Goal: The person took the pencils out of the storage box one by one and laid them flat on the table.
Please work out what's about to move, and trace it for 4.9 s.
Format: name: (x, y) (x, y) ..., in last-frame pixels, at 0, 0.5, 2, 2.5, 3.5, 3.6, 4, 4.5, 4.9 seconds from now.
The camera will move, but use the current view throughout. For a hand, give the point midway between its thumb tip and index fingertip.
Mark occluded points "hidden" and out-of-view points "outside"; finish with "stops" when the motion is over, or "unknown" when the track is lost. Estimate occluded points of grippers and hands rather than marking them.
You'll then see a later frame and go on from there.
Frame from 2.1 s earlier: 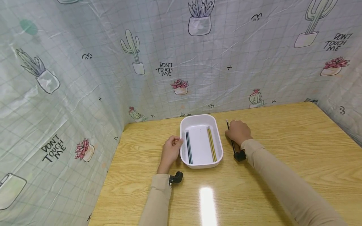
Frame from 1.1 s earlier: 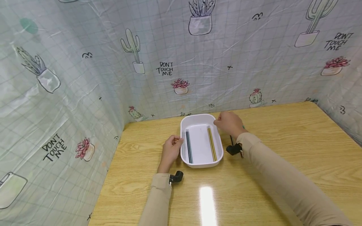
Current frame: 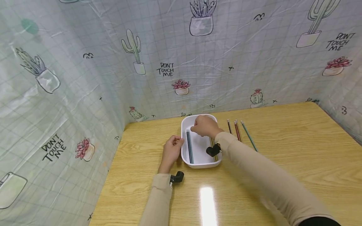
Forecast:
teal pencil: (191, 146) (191, 146) (197, 146) (196, 144) (202, 138) (203, 137) (206, 133) (219, 127) (229, 129)
right hand: (194, 131) (191, 137) (193, 141) (193, 138) (200, 133) (201, 132) (203, 128) (217, 123) (227, 125)

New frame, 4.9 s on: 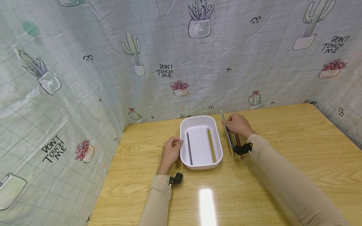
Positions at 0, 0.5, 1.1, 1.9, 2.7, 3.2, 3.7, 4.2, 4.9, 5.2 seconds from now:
teal pencil: (227, 130) (235, 135) (232, 138) stops
yellow pencil: (211, 146) (211, 146) (211, 146) (211, 146) (211, 146) hidden hidden hidden (201, 143) (202, 140)
right hand: (225, 126) (234, 131) (233, 134) (222, 127) (204, 129) (203, 129) (202, 131) (202, 136) (199, 133) (200, 130)

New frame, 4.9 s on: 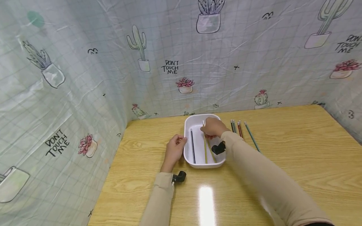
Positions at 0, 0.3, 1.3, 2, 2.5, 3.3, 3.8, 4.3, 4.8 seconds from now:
yellow pencil: (205, 142) (207, 139) (218, 134) (230, 131) (242, 133) (262, 137) (258, 138) (258, 143) (258, 143)
right hand: (203, 132) (205, 129) (215, 121) (229, 120) (242, 122) (257, 127) (255, 129) (251, 128) (226, 133)

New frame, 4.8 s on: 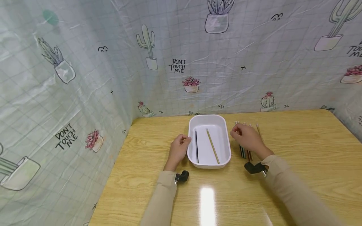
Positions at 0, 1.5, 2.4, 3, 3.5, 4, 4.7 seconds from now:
yellow pencil: (213, 146) (215, 148) (213, 149) (208, 139) (210, 134) (217, 133) (232, 134)
right hand: (231, 133) (210, 138) (208, 140) (206, 133) (209, 127) (218, 126) (234, 128)

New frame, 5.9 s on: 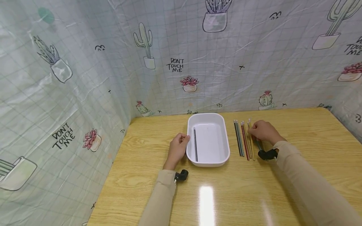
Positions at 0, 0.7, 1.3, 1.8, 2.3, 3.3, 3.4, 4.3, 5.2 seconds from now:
black pencil: (196, 144) (196, 144) (196, 144) (196, 144) (196, 144) (198, 146) (198, 146) (203, 142) (216, 135)
right hand: (251, 134) (249, 136) (238, 129) (215, 125) (200, 131) (196, 140) (196, 139) (202, 134) (215, 128)

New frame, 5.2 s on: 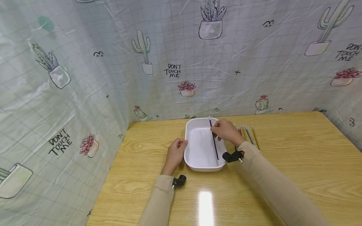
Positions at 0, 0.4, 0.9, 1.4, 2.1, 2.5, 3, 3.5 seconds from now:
black pencil: (214, 138) (224, 137) (236, 136) (250, 137) (263, 142) (265, 144) (263, 144) (262, 146)
right hand: (212, 131) (222, 130) (234, 129) (248, 131) (261, 136) (262, 137) (261, 139) (261, 142)

